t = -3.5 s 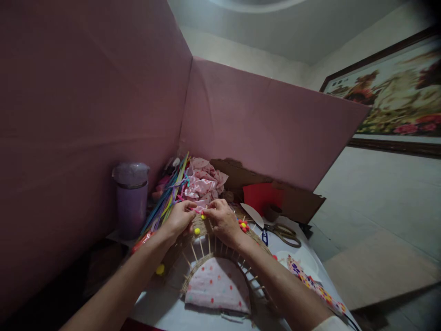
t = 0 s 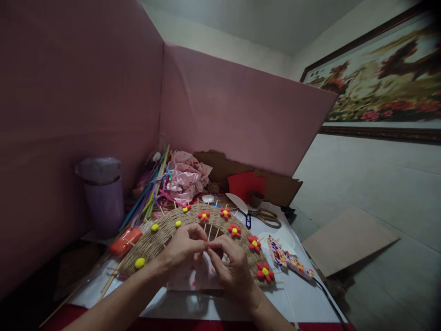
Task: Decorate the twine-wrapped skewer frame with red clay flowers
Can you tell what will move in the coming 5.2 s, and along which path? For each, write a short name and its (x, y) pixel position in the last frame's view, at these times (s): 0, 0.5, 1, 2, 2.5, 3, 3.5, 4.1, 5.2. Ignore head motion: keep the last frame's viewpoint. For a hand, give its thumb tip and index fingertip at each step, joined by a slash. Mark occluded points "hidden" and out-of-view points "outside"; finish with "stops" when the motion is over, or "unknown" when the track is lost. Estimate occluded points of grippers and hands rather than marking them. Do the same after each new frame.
red clay lump: (208, 246) (214, 241) (214, 241) (215, 242) hidden hidden hidden (212, 241) (197, 219)
red clay petal: hidden hidden hidden (206, 237) (206, 236) (207, 236) (209, 238) (209, 241) (178, 190)
left hand: (210, 246)/(206, 243) (208, 231)/(208, 234) (214, 237)/(207, 245) (210, 232)/(203, 245) (207, 225)/(205, 242) (211, 233)/(204, 242) (213, 234)/(205, 244) (213, 235)/(209, 243) (172, 194)/(180, 189)
right hand: (211, 251)/(207, 255) (215, 241)/(213, 245) (214, 242)/(211, 242) (218, 243)/(214, 251) (220, 243)/(220, 255) (216, 246)/(215, 254) (217, 245)/(212, 251) (215, 247)/(211, 245) (197, 219)/(197, 222)

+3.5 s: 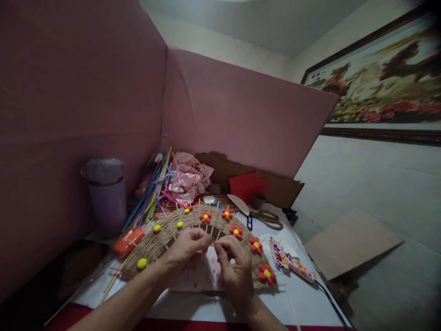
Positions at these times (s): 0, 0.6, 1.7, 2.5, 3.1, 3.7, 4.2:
red clay lump: hidden (214, 242) (199, 220) hidden hidden hidden hidden
red clay petal: (211, 239) (211, 242) (180, 191) (191, 208) stops
left hand: (215, 235)/(207, 245) (215, 236)/(211, 244) (174, 195)/(182, 190) (180, 205)/(189, 198) stops
right hand: (219, 246)/(214, 252) (217, 248)/(213, 246) (199, 220)/(199, 223) (193, 214)/(194, 214) (190, 214)/(191, 213) (198, 218)/(190, 213) (200, 221)/(190, 212)

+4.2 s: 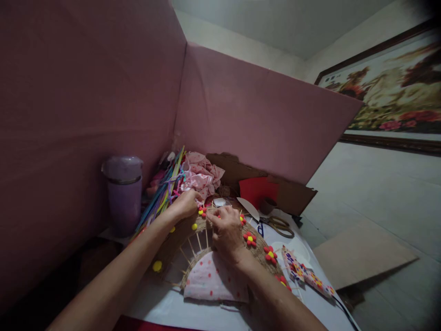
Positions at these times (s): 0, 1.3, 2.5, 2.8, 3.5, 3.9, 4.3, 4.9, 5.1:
red clay lump: hidden hidden hidden (234, 253) (235, 255) (232, 255) (233, 262) (247, 258) (240, 252)
left hand: (194, 206)/(202, 201) (195, 205)/(202, 200) (252, 241)/(251, 241) (240, 252)/(232, 249) (239, 254)/(231, 250) (235, 255)/(229, 252) (234, 261)/(227, 256) (232, 238)/(230, 237) (231, 243)/(232, 242)
right hand: (214, 224)/(204, 214) (212, 217)/(203, 213) (241, 253)/(237, 244) (238, 257)/(233, 259) (237, 257)/(232, 260) (234, 260)/(230, 262) (234, 264)/(234, 270) (249, 259)/(245, 263) (241, 251)/(238, 249)

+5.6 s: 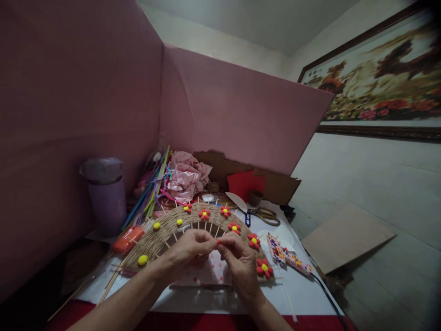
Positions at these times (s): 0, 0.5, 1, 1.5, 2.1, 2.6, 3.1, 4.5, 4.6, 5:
red clay petal: hidden (210, 233) (209, 229) (204, 223) (206, 225) (200, 217) (177, 197) (178, 207) stops
left hand: (219, 241)/(212, 249) (211, 225)/(210, 242) (212, 229)/(208, 239) (206, 221)/(203, 231) (208, 232)/(207, 225) (202, 218)/(200, 222) (180, 198)/(178, 200) (180, 208)/(182, 209) stops
right hand: (218, 244)/(217, 245) (221, 247)/(212, 240) (223, 246)/(215, 240) (222, 248)/(213, 241) (221, 248)/(213, 242) (221, 250)/(213, 242) (212, 224)/(203, 222) (198, 200)/(195, 196) stops

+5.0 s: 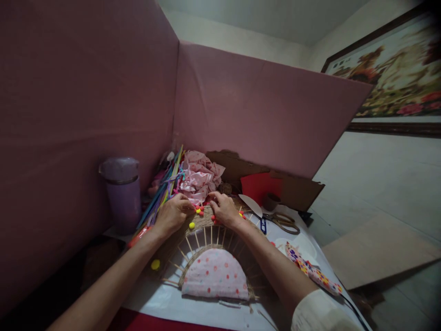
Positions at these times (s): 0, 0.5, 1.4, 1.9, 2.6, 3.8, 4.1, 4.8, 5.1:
left hand: (194, 210)/(195, 211) (188, 207)/(195, 202) (202, 208)/(197, 207) (195, 211)/(196, 205) (200, 207)/(196, 208) (198, 204)/(194, 207) (194, 201)/(190, 204) (233, 250)/(229, 248) (232, 256)/(227, 256)
right hand: (212, 201)/(208, 197) (212, 200)/(208, 197) (210, 201)/(207, 196) (211, 199)/(207, 197) (218, 194)/(214, 192) (232, 226)/(218, 217) (236, 231)/(224, 218) (231, 260)/(225, 257) (233, 263)/(226, 260)

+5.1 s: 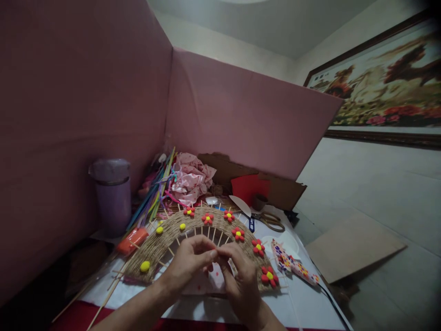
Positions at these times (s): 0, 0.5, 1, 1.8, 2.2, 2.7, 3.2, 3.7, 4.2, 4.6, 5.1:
red clay lump: (218, 251) (219, 256) (216, 253) (222, 253) (218, 251) (215, 260) (221, 250) stops
left hand: (221, 252)/(216, 253) (220, 251)/(217, 251) (219, 255)/(213, 255) (212, 236)/(213, 245) (220, 248)/(213, 254) (219, 252)/(211, 261) (217, 246)/(209, 255) (215, 244)/(211, 251) (215, 246)/(216, 240) (214, 243)/(204, 249) (214, 241)/(208, 245)
right hand: (222, 259)/(215, 257) (222, 258)/(218, 256) (219, 258)/(214, 256) (226, 249)/(221, 251) (219, 255)/(219, 253) (216, 261)/(217, 264) (222, 254)/(221, 256) stops

